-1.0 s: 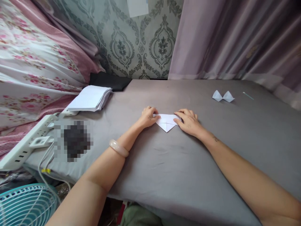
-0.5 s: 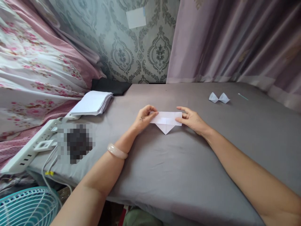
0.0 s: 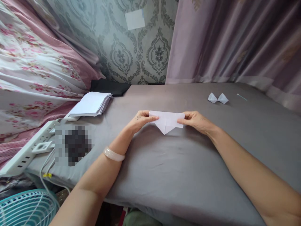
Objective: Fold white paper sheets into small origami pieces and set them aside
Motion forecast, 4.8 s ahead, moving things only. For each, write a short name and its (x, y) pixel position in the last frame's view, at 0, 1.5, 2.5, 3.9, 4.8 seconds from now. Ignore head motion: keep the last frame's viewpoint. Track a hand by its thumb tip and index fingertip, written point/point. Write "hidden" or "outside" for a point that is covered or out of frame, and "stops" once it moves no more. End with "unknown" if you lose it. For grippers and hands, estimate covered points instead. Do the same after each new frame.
left hand: (159, 118)/(159, 118) (156, 122)/(151, 125) (154, 121)/(150, 125) (153, 122)/(163, 121) (154, 130)/(156, 130)
right hand: (177, 121)/(175, 118) (178, 122)/(182, 126) unknown

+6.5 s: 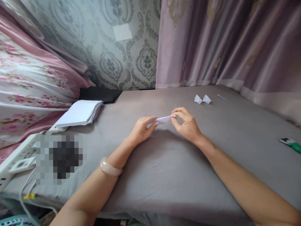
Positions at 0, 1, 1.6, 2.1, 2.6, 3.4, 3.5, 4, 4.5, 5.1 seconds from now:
folded white paper sheet: (163, 119) (159, 125) (141, 119) (140, 120) (141, 121) (142, 121) (142, 122) (144, 122) (144, 121) (141, 121)
left hand: (159, 125)/(159, 120) (154, 114)/(157, 114) (138, 107)/(140, 105) (139, 109)/(141, 105) (141, 110)/(142, 105) (142, 110)/(142, 105) (142, 110)/(143, 105) (143, 110)/(145, 105) (143, 109)/(145, 107) (138, 106)/(142, 107)
right hand: (173, 117)/(170, 117) (158, 119)/(162, 112) (142, 112)/(141, 106) (140, 114)/(138, 107) (143, 115)/(140, 105) (143, 111)/(140, 105) (143, 110)/(140, 105) (143, 108)/(143, 109) (143, 107)/(143, 109) (141, 110)/(140, 111)

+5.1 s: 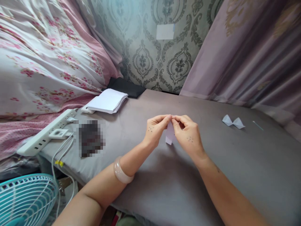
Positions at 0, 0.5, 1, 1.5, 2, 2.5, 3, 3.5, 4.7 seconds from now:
folded white paper sheet: (170, 131) (168, 130) (168, 131) (171, 133) (170, 132) (167, 132) (167, 132) (169, 134) (183, 140)
left hand: (173, 116)/(175, 117) (173, 116)/(174, 117) (167, 112)/(168, 114) (172, 116)/(171, 117) (171, 116)/(169, 117) (169, 115)/(167, 116) (170, 115)/(169, 116) (173, 119)/(172, 117) (185, 123)/(180, 126)
right hand: (173, 120)/(169, 119) (172, 120)/(169, 126) (171, 122)/(171, 120) (168, 122)/(170, 118) (168, 123)/(168, 115) (169, 123)/(166, 113) (172, 126)/(167, 113) (174, 126)/(169, 116) (181, 125)/(181, 129)

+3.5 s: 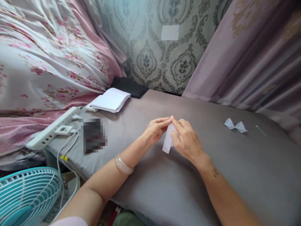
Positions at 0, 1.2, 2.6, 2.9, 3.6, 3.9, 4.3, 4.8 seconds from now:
folded white paper sheet: (169, 136) (183, 142) (191, 138) (192, 123) (188, 129) (184, 127) (179, 127) (180, 127)
left hand: (174, 121)/(173, 119) (186, 125)/(181, 127) (185, 131)/(186, 129) (188, 132)/(186, 134) (185, 120)/(183, 119) (181, 116)/(179, 118) (179, 116)/(177, 117) (183, 120)/(181, 115)
right hand: (175, 128)/(171, 117) (182, 127)/(182, 131) (191, 123)/(187, 129) (201, 121)/(192, 119) (184, 128)/(185, 122) (184, 122)/(186, 121) (183, 122)/(180, 117) (184, 122)/(181, 114)

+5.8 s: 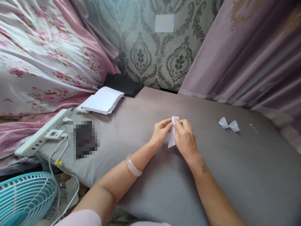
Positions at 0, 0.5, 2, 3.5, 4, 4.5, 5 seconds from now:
left hand: (176, 124)/(176, 119) (178, 124)/(178, 120) (176, 123)/(177, 121) (171, 119)/(172, 120) (170, 118)/(171, 120) (171, 122)/(170, 122) (171, 121)/(169, 121)
right hand: (176, 126)/(173, 117) (176, 123)/(173, 121) (175, 122)/(174, 121) (173, 123)/(170, 123) (169, 126)/(168, 130) (170, 125)/(171, 120) (169, 125)/(168, 119)

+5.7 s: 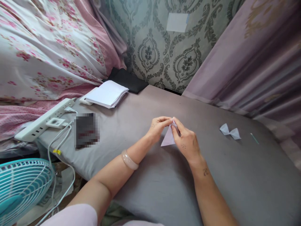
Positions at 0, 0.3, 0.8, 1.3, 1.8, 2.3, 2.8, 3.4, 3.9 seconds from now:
folded white paper sheet: (169, 136) (169, 135) (168, 137) (171, 138) (172, 142) (170, 144) (170, 144) (175, 137) (178, 137)
left hand: (174, 121)/(173, 122) (174, 122)/(174, 122) (175, 122)/(174, 122) (178, 124)/(176, 124) (177, 126)/(173, 127) (175, 130)/(172, 130) (174, 130)/(172, 130) (174, 127)/(174, 126) (179, 140)/(179, 136)
right hand: (173, 127)/(174, 118) (174, 129)/(175, 119) (175, 128)/(174, 119) (177, 125)/(173, 125) (174, 128)/(172, 130) (170, 131)/(171, 133) (172, 133)/(172, 133) (178, 130)/(179, 130) (181, 129)/(182, 129)

